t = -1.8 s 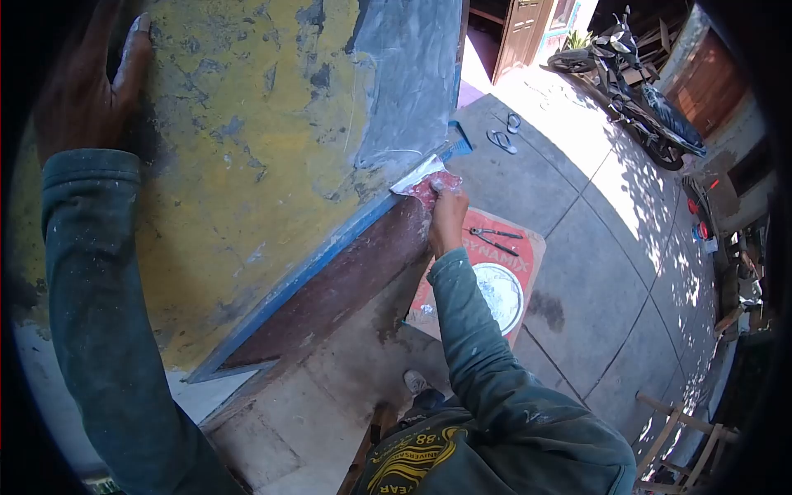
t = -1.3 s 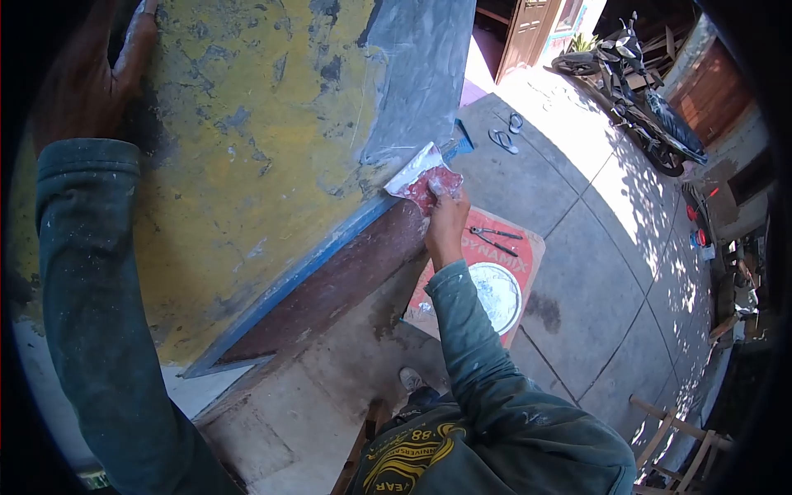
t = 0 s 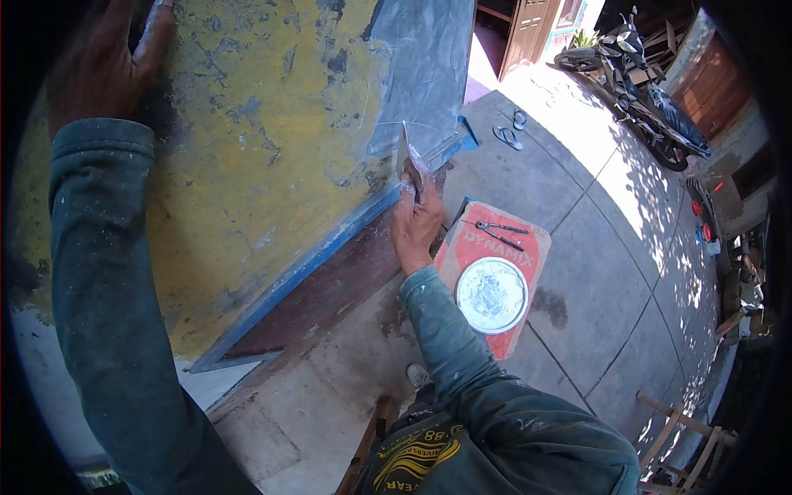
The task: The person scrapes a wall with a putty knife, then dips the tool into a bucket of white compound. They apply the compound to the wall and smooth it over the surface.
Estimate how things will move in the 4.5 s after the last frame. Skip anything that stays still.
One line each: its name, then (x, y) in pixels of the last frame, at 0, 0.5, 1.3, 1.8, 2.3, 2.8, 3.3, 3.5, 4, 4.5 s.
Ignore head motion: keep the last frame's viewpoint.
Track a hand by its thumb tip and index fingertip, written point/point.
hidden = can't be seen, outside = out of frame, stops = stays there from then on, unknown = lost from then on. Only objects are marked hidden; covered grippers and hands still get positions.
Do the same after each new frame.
red putty knife: (410, 161) (396, 197) (378, 107) outside outside (390, 127) outside (385, 64) (443, 130) (408, 140)
right hand: (401, 186)/(409, 157) (397, 216)/(400, 195) (394, 118)/(392, 103) outside (413, 11)/outside (407, 153)/(389, 124) outside (411, 99)/(383, 68) (447, 145)/(446, 126) (407, 171)/(409, 146)

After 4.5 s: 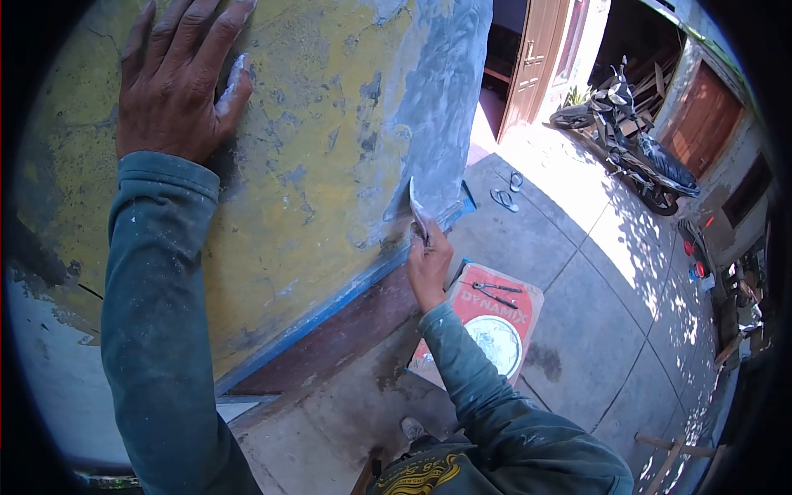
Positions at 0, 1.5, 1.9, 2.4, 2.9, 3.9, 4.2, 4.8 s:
red putty knife: (418, 210) (457, 190) (468, 139) (468, 86) (503, 12) outside outside outside
left hand: (216, 67)/(226, 6) (228, 62)/outside (226, 66)/outside (223, 67)/outside (222, 71)/outside (208, 65)/outside (202, 59)/outside (208, 63)/outside
right hand: (417, 237)/(419, 215) (464, 191)/(459, 187) (471, 145)/(468, 135) (472, 96)/(467, 79) (503, 22)/(504, 7) outside (406, 27)/outside outside

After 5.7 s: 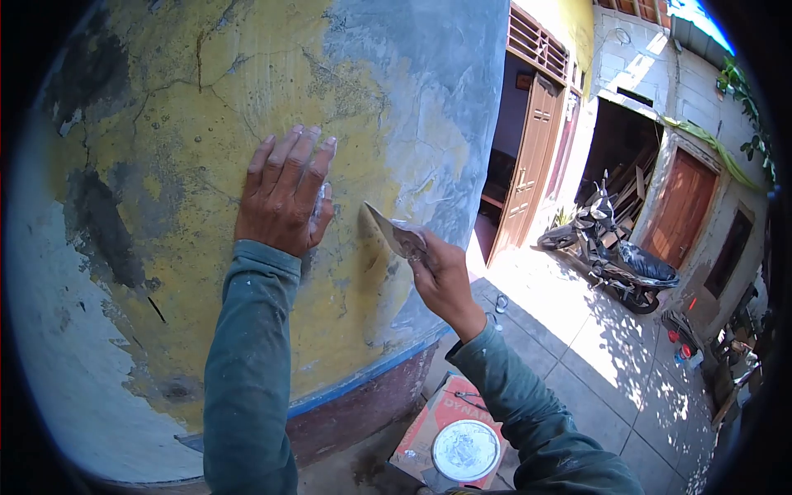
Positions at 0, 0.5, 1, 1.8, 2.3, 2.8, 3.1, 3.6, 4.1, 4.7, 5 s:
red putty knife: (397, 234) (422, 216) (475, 205) (441, 216) (484, 159) (431, 230) (480, 152) (434, 57) (437, 229) (426, 51) (463, 1)
right hand: (416, 250)/(413, 222) (431, 246)/(418, 224) (474, 219)/(480, 200) (437, 244)/(443, 222) (484, 187)/(489, 161) (447, 251)/(439, 227) (477, 169)/(479, 153) (461, 85)/(450, 67) (450, 249)/(434, 234) (445, 67)/(448, 49) (466, 4)/(464, 3)

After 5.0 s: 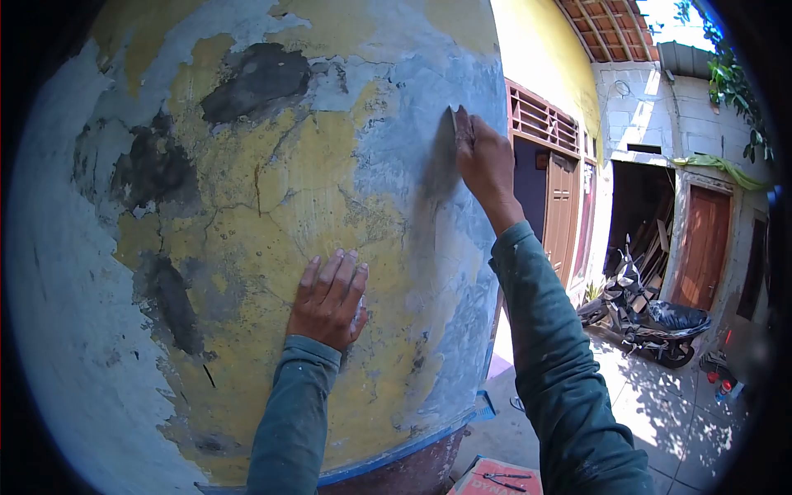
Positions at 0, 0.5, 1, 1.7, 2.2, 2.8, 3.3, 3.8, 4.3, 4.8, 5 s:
red putty knife: (460, 129) (367, 67) (424, 125) (339, 99) (432, 116) (369, 73) (380, 28) (372, 125) (291, 110) (347, 144) (345, 89)
right hand: (462, 132)/(462, 130) (398, 78)/(378, 63) (442, 133)/(430, 122) (351, 136)/(339, 109) (442, 136)/(441, 123) (363, 49)/(381, 70) (403, 30)/(389, 14) (415, 121)/(391, 107) (344, 115)/(319, 91) (384, 130)/(352, 121) (392, 89)/(365, 81)

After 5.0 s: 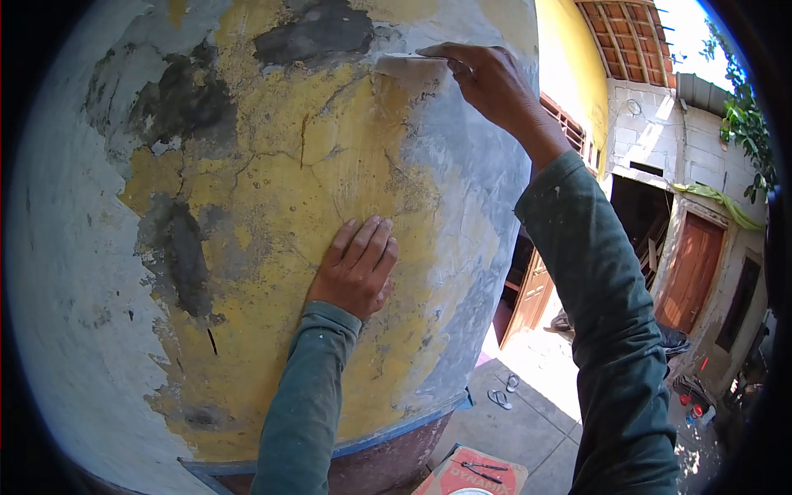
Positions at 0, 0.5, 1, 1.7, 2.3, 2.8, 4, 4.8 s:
red putty knife: (411, 57) (468, 153) (394, 125) (431, 44) (426, 169) (396, 66) (505, 52) (524, 93)
right hand: (458, 68)/(433, 54) (505, 165)/(486, 151) (429, 156)/(410, 127) (459, 59)/(440, 33) (459, 178)/(440, 161) (426, 90)/(413, 68) (522, 62)/(514, 56) (540, 108)/(532, 95)

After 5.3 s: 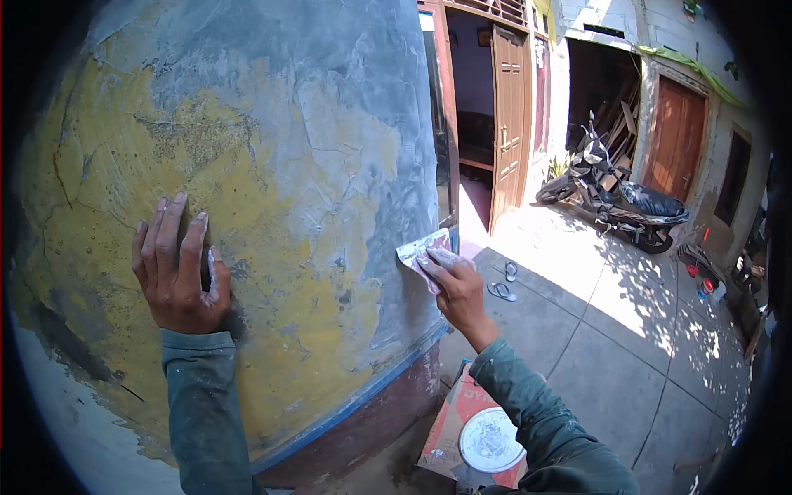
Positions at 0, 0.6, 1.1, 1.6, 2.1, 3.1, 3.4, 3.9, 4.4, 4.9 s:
red putty knife: (426, 255) (413, 304) (344, 312) (361, 236) (383, 161) (566, 450) (577, 447) (546, 454) (555, 455) (538, 441)
round white lid with compound: (493, 439) (493, 439) (493, 439) (493, 439) (493, 439) (493, 439) (493, 439) (493, 439) (507, 427) (510, 446)
left hand: (201, 255)/(201, 215) (208, 249)/(208, 211) (208, 249)/(207, 212) (207, 252)/(204, 212) (199, 257)/(188, 208) (276, 344)/(254, 315) (423, 461)/(418, 458) (458, 446)/(446, 444) (466, 439)/(458, 437) (493, 485)/(487, 488)
right hand: (435, 280)/(422, 260) (411, 328)/(418, 308) (375, 330)/(372, 305) (358, 285)/(359, 251) (359, 208)/(363, 169) (575, 445)/(571, 444) (583, 439)/(578, 441) (551, 449)/(547, 451) (558, 452)/(553, 454) (543, 439)/(539, 441)

